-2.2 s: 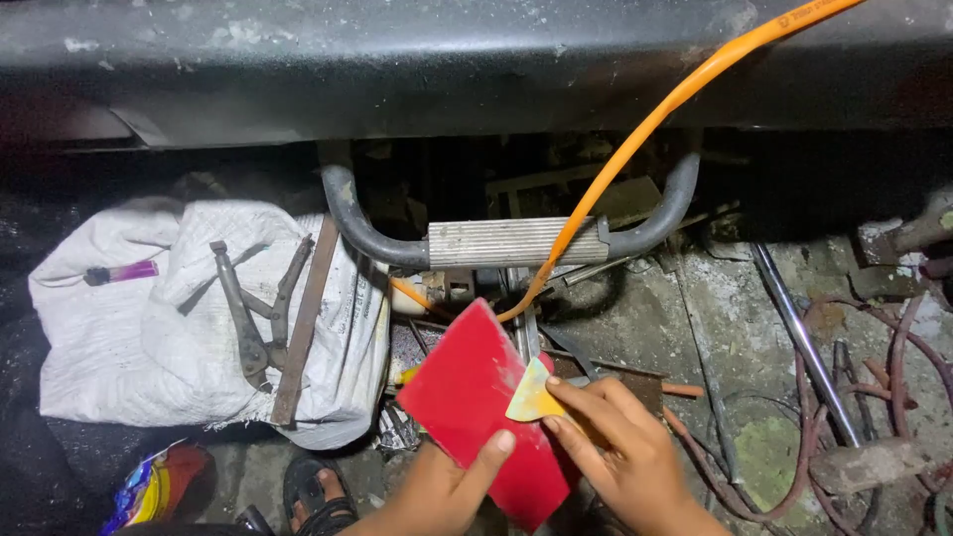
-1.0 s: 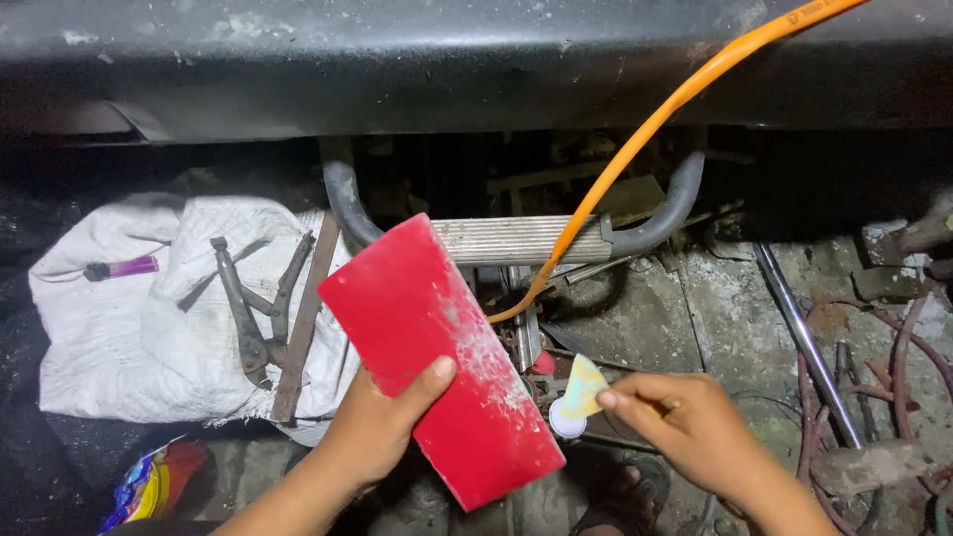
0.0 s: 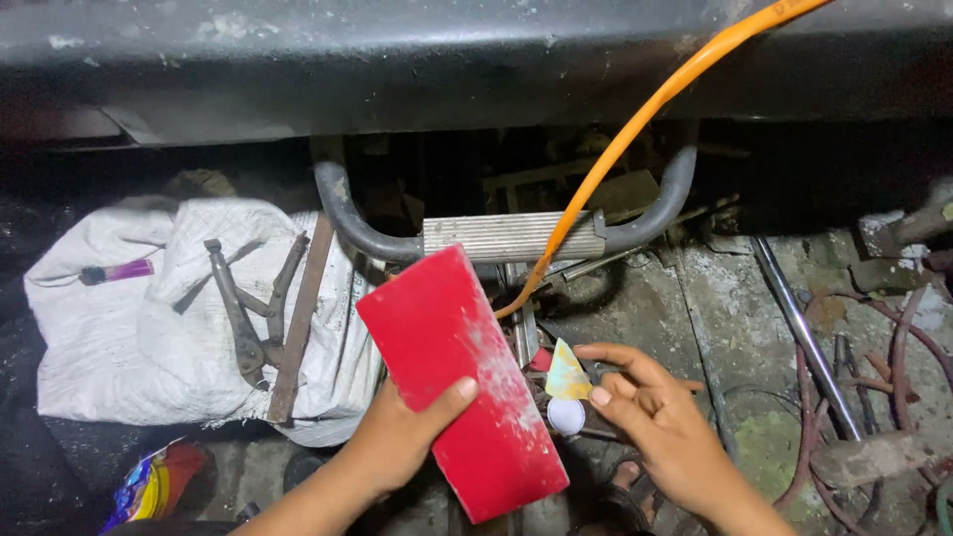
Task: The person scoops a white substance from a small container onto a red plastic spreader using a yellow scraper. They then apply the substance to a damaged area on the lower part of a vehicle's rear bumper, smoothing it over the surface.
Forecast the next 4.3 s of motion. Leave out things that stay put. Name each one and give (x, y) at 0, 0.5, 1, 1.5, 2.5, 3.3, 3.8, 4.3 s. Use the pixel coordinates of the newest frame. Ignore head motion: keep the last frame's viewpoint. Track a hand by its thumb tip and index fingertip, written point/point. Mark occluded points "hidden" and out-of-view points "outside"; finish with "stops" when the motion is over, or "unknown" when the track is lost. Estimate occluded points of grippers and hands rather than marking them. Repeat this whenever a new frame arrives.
red rectangular plastic spreader: (463, 383) (446, 366) (478, 401) (474, 396) (457, 383) stops
yellow scraper: (570, 377) (542, 408) (551, 387) (573, 366) (536, 378) (531, 383) (553, 364) (518, 381)
left hand: (469, 385)/(468, 366) (455, 376)/(454, 346) (495, 419)/(498, 396) (470, 378)/(477, 358) (464, 382)/(470, 367) (485, 396)/(474, 367) (479, 389)/(483, 399) (462, 376)/(466, 352)
right hand: (596, 391)/(574, 359) (560, 422)/(540, 389) (568, 398)/(545, 373) (595, 384)/(566, 366) (567, 401)/(542, 365) (554, 389)/(540, 398) (583, 377)/(560, 363) (555, 404)/(530, 368)

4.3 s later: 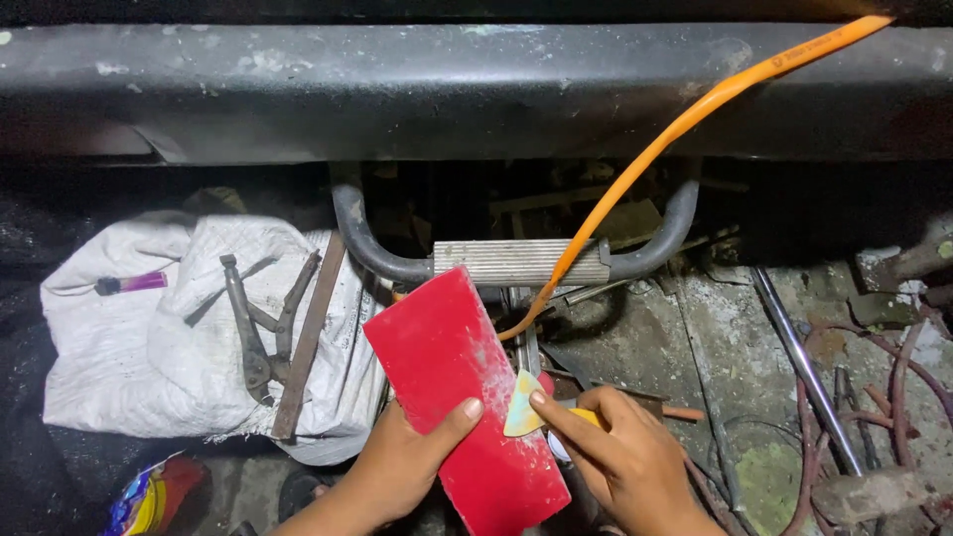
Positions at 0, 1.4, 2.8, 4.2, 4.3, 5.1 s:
red rectangular plastic spreader: (466, 405) (471, 411) (458, 403) (453, 393) (440, 380) (475, 414)
yellow scraper: (527, 408) (532, 413) (559, 368) (562, 368) (577, 369) (555, 391)
left hand: (474, 401)/(476, 377) (500, 440)/(495, 428) (474, 421)/(483, 412) (460, 402)/(471, 393) (460, 404)/(470, 395) (481, 406)/(490, 418)
right hand: (563, 431)/(540, 395) (550, 418)/(534, 421) (594, 406)/(571, 367) (600, 403)/(582, 368) (605, 393)/(593, 373) (584, 418)/(564, 391)

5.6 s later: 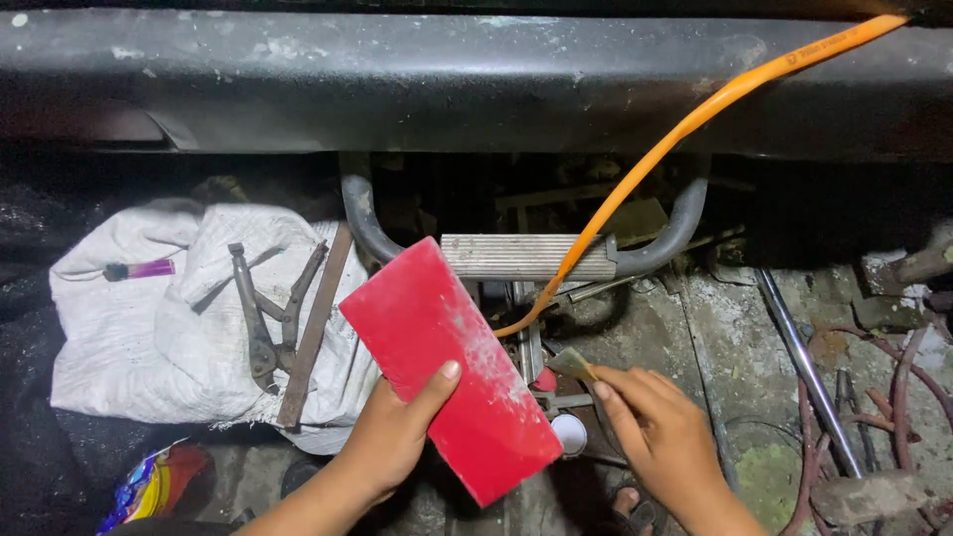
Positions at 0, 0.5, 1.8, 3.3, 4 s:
red rectangular plastic spreader: (450, 371) (460, 380) (489, 405) (460, 374) (474, 397)
yellow scraper: (573, 366) (536, 394) (538, 376) (530, 404) (527, 405)
left hand: (451, 367)/(462, 364) (482, 398)/(486, 381) (494, 388)/(498, 396) (481, 390)/(489, 393) (500, 422)/(505, 412)
right hand: (601, 394)/(589, 371) (562, 406)/(542, 404) (567, 419)/(549, 377) (554, 417)/(582, 453) (549, 417)/(576, 454)

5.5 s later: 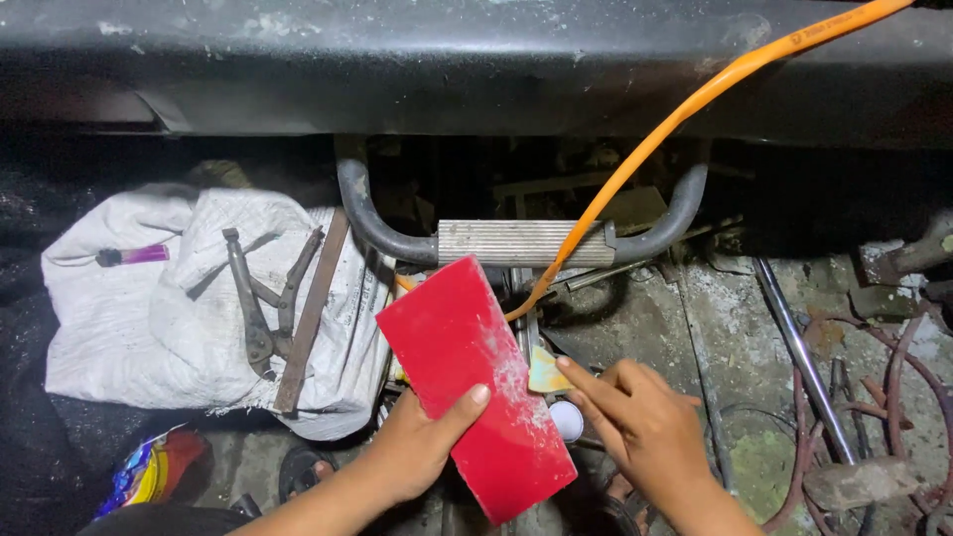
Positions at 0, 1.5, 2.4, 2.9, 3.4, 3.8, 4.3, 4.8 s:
red rectangular plastic spreader: (475, 389) (477, 385) (502, 373) (460, 297) (406, 230) (395, 193) (400, 184) (402, 190)
yellow scraper: (548, 374) (539, 387) (535, 369) (589, 296) (581, 230) outside outside outside
left hand: (481, 390)/(490, 383) (477, 380)/(487, 371) (483, 400)/(513, 343) (458, 332)/(448, 348) (404, 229)/(420, 227) (399, 194)/(431, 204) (409, 188)/(426, 186) (409, 193)/(426, 190)
right hand: (578, 399)/(563, 358) (569, 404)/(554, 361) (549, 383)/(537, 370) (613, 331)/(591, 317) (601, 271)/(610, 226) (613, 42)/outside outside outside

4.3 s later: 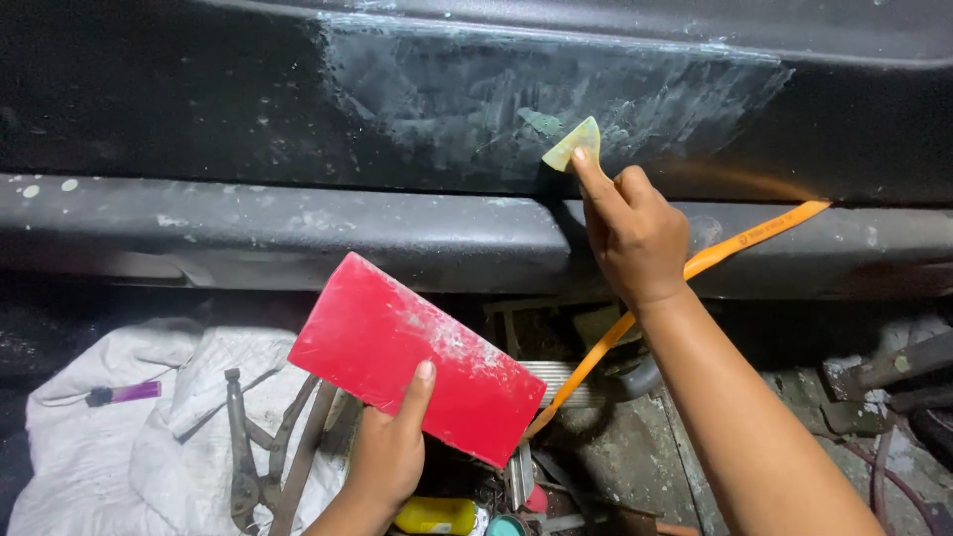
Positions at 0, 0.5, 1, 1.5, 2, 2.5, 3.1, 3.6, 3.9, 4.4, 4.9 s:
red rectangular plastic spreader: (417, 360) (418, 364) (414, 373) (446, 438) outside outside outside outside outside outside outside
yellow scraper: (575, 147) (564, 135) (546, 119) (540, 347) outside outside outside outside outside stops
left hand: (426, 368)/(438, 357) (426, 371)/(438, 358) (424, 382)/(440, 370) (450, 431)/(447, 423) outside/(492, 519) outside/(494, 520) outside/(481, 528) outside outside outside outside
right hand: (604, 188)/(581, 155) (595, 175)/(567, 143) (574, 169)/(548, 127) (567, 398)/(568, 375) outside outside outside/(591, 528) outside outside outside outside

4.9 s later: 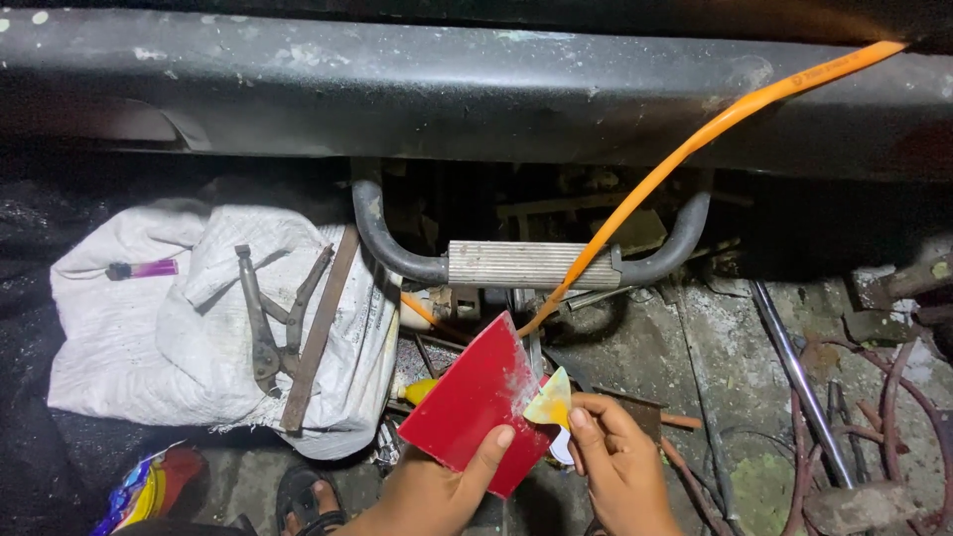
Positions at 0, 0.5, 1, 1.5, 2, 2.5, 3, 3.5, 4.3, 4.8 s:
red rectangular plastic spreader: (476, 404) (480, 407) (488, 409) (491, 420) (488, 416) (467, 392) (470, 397) (475, 400) (481, 409) (468, 398)
left hand: (509, 438)/(492, 413) (512, 442)/(495, 414) (510, 438)/(499, 413) (479, 395)/(494, 381) (482, 400)/(493, 397) (491, 416)/(494, 405) (493, 425)/(494, 409) (499, 429)/(499, 410) (508, 437)/(497, 420) (478, 399)/(491, 424)
right hand: (576, 412)/(558, 408) (574, 413)/(558, 409) (576, 413)/(562, 411) (588, 443)/(569, 403) (602, 429)/(580, 386) (576, 417)/(559, 407) (567, 417)/(550, 406) (569, 414)/(554, 398) (569, 414)/(554, 399) (588, 416)/(568, 393)

